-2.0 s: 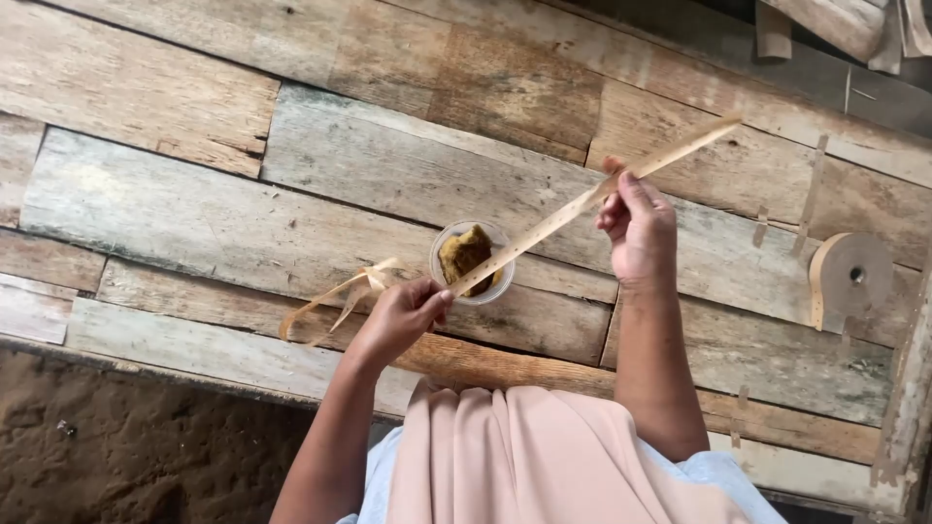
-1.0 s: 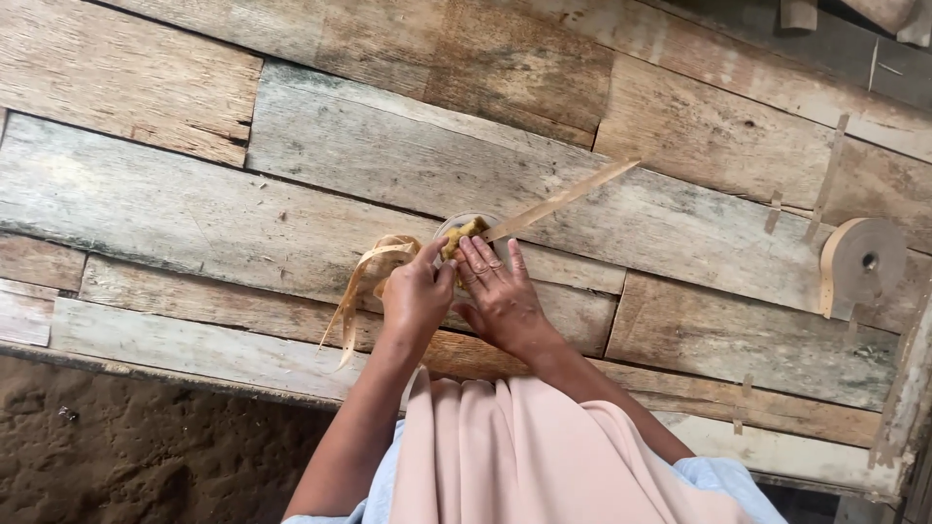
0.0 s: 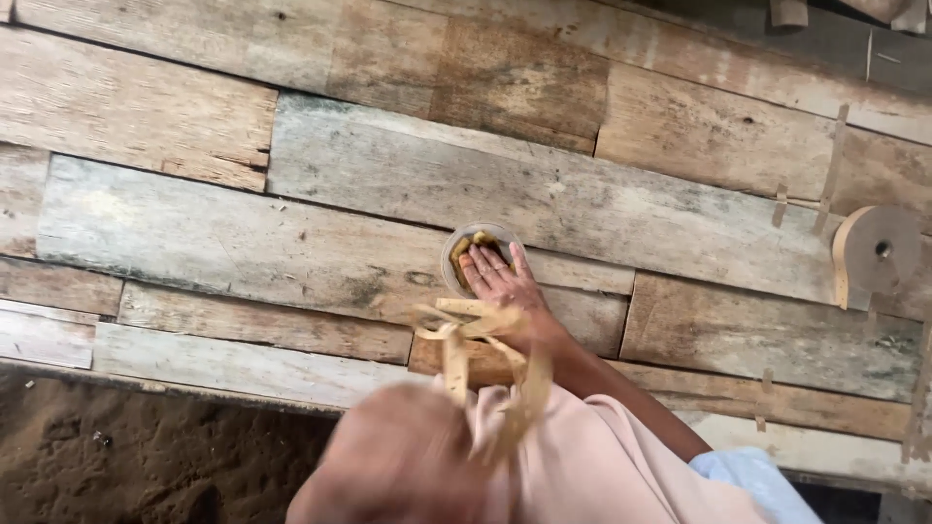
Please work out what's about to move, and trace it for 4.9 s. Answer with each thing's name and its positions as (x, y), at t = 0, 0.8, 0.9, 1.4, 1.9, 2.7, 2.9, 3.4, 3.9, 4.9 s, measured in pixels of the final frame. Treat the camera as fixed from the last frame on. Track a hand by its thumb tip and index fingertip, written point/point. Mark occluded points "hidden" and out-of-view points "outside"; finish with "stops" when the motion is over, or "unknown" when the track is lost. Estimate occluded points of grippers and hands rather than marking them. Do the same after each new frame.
long perforated brown paper tape strip: (473, 332) (570, 377) (581, 415) (671, 382) (589, 323) (581, 277) (581, 272) stops
left hand: (454, 470)/(468, 462) (639, 275)/(662, 265) (641, 224)/(661, 217) (775, 228)/(781, 214) (675, 105)/(671, 92) (627, 76)/(618, 67) (627, 80)/(614, 69) (624, 77)/(618, 52) (626, 78)/(633, 68) (625, 105)/(641, 51)
right hand: (471, 308)/(467, 264) (679, 296)/(678, 250) (667, 309)/(671, 275) (740, 254)/(743, 236) (630, 213)/(623, 219) (597, 187)/(587, 200) (594, 187)/(585, 201) (591, 184)/(586, 199) (596, 179)/(589, 194) (591, 181)/(585, 191)

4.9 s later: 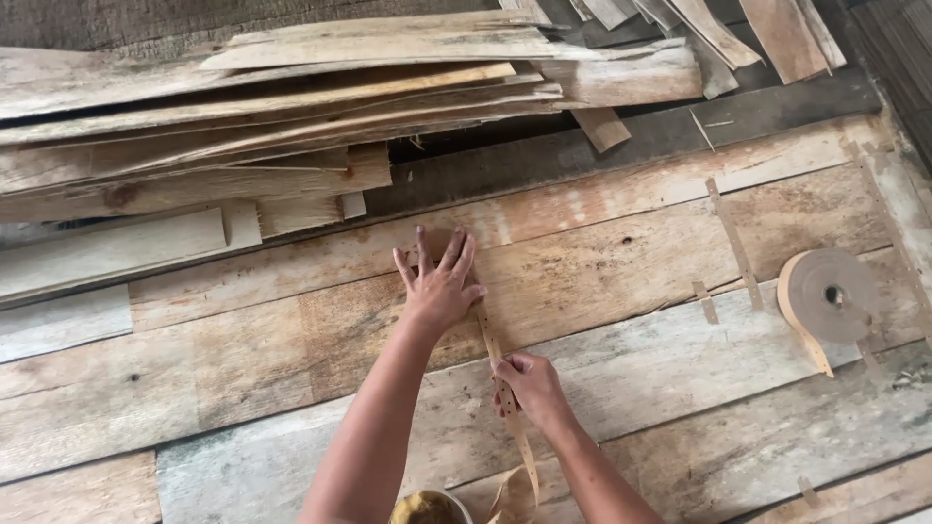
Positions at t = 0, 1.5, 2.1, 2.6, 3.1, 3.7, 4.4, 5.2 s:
long perforated brown paper tape strip: (529, 463) (528, 465) (526, 465) (534, 469) (536, 470) (507, 473) (510, 447) (513, 450)
left hand: (485, 283)/(474, 234) (501, 338)/(497, 299) (501, 352)/(497, 301) (505, 349)/(497, 298) (505, 365)/(496, 297) (501, 370)/(498, 295) (482, 296)/(478, 259) (469, 256)/(428, 214)
right hand: (493, 366)/(494, 377) (494, 367)/(500, 390) (498, 369)/(508, 396) (497, 375)/(502, 397) (497, 384)/(499, 404) (492, 373)/(499, 388) (501, 360)/(512, 348) (493, 364)/(510, 354)

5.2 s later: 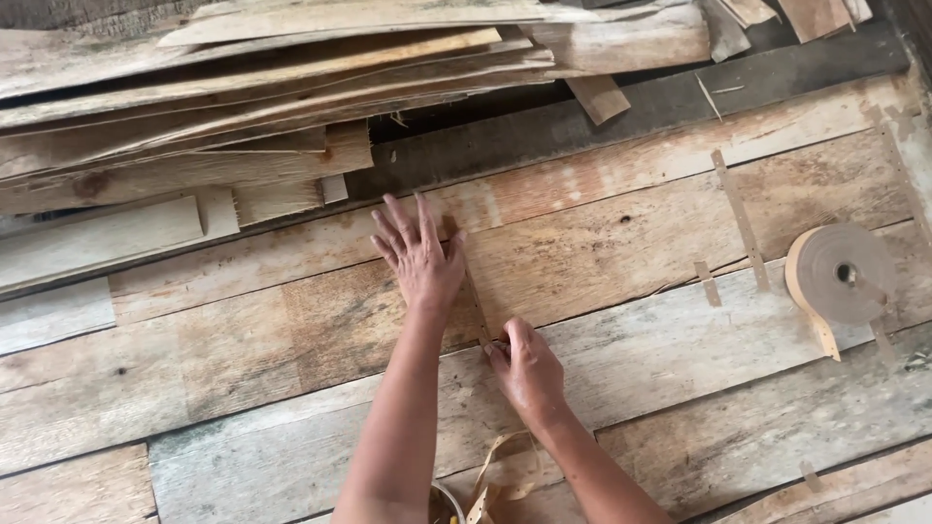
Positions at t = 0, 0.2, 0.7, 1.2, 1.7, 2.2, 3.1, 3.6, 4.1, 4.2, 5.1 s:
long perforated brown paper tape strip: (507, 440) (506, 442) (504, 445) (508, 452) (505, 469) (510, 464) outside (583, 497) (557, 461) (547, 465) outside
left hand: (462, 237)/(416, 193) (454, 219)/(390, 190) (468, 250)/(468, 230) (504, 224)/(480, 182) (507, 294)/(490, 259) (520, 301)/(506, 263) (435, 406)/(435, 398) (341, 506)/(336, 497) (331, 500)/(334, 498) (301, 505)/(311, 504) outside
right hand: (488, 350)/(505, 340) (487, 352)/(505, 341) (488, 352)/(506, 341) (498, 365)/(509, 355) (512, 388)/(521, 367) (545, 365)/(561, 349) (483, 452)/(485, 417) (560, 392)/(558, 356) outside/(376, 480) outside/(380, 479) outside

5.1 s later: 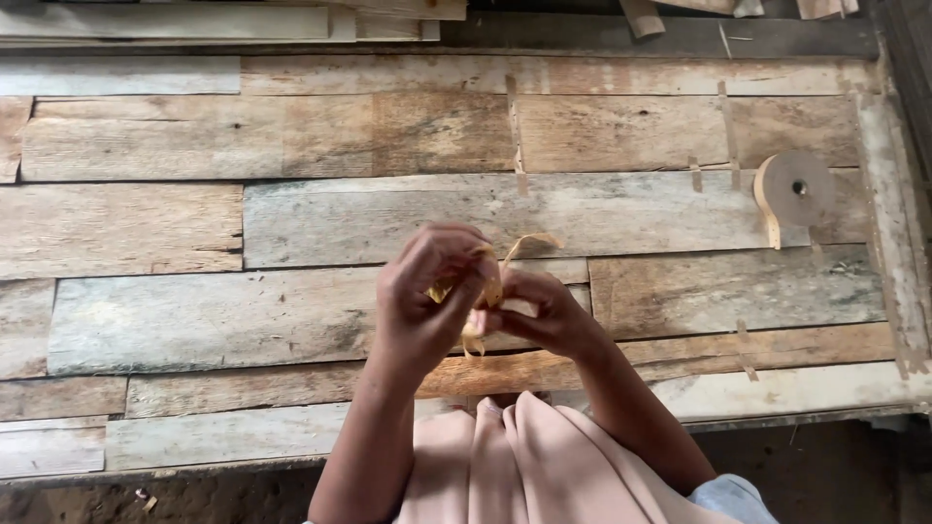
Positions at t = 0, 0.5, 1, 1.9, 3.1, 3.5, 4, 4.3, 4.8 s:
long perforated brown paper tape strip: (478, 323) (591, 402) (594, 426) (590, 424) (595, 427) (592, 421) (586, 431) (590, 419) (589, 433)
left hand: (483, 258)/(481, 248) (568, 249)/(565, 247) (577, 263)/(573, 256) (572, 267)/(565, 258) (586, 287)/(583, 264) (587, 296)/(580, 263) (588, 296)/(591, 278) (594, 317)/(592, 279) (593, 322)/(591, 293)
right hand: (482, 328)/(482, 316) (568, 348)/(569, 366) (592, 340)/(587, 350) (581, 344)/(576, 352) (588, 346)/(582, 357) (589, 350)/(582, 363) (581, 351)/(578, 366) (587, 350)/(585, 368) (588, 356)/(584, 369)

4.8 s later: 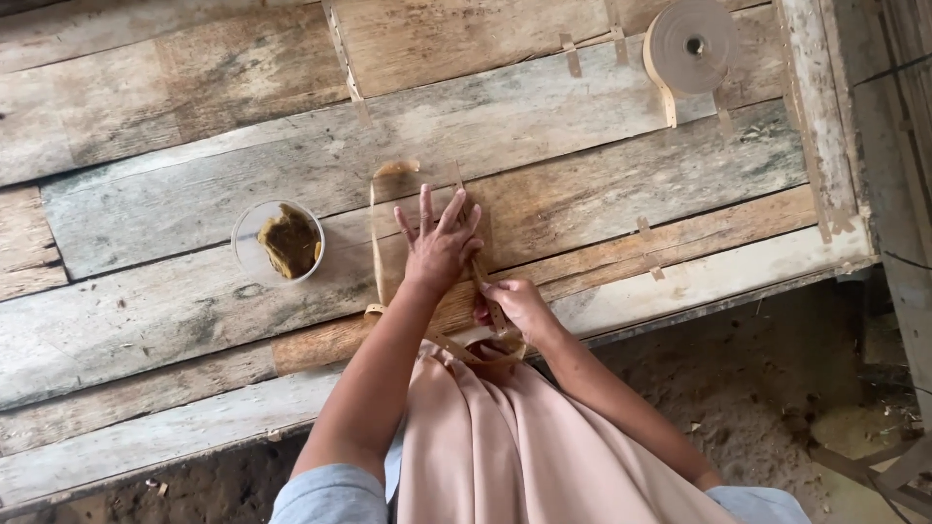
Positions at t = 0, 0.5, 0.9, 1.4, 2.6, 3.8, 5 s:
long perforated brown paper tape strip: (488, 364) (479, 350) (482, 353) (477, 345) (469, 352) (463, 344) (458, 341)
left hand: (483, 246)/(479, 211) (485, 252)/(475, 206) (484, 251)/(477, 212) (489, 263)/(477, 214) (489, 271)/(496, 245) (494, 291)/(496, 245) (493, 313)/(495, 237)
right hand: (481, 284)/(481, 298) (476, 296)/(476, 305) (485, 291)/(484, 307) (480, 294)/(481, 307) (489, 304)/(491, 318) (496, 305)/(496, 319) (495, 320)/(498, 325)

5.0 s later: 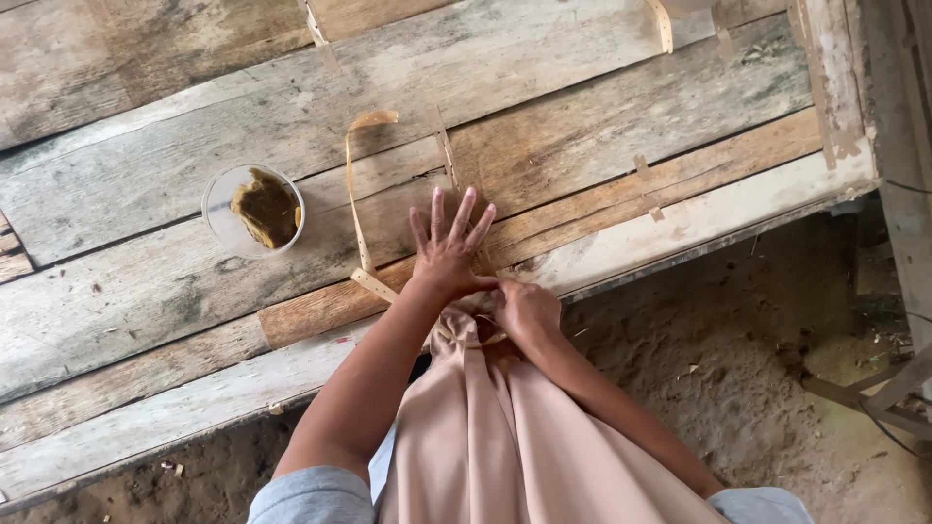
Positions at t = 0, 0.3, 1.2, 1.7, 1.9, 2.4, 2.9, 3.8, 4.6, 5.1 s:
long perforated brown paper tape strip: (459, 320) (452, 307) (484, 306) (492, 310) (576, 251) (589, 66) (556, 74) (545, 70) (534, 67) (547, 76)
left hand: (493, 289)/(491, 209) (490, 289)/(489, 211) (490, 288)/(460, 209) (482, 274)/(459, 208) (463, 254)/(450, 209) (448, 260)/(407, 212) (422, 260)/(401, 220) (433, 253)/(407, 218) stops
right hand: (496, 297)/(499, 301) (565, 213)/(555, 215) (481, 248)/(501, 195) (513, 263)/(532, 222) (729, 125)/(786, 99) (412, 160)/(419, 120) (391, 190)/(393, 152) (394, 133)/(400, 93) (384, 80)/(393, 31) (386, 51)/(408, 5)

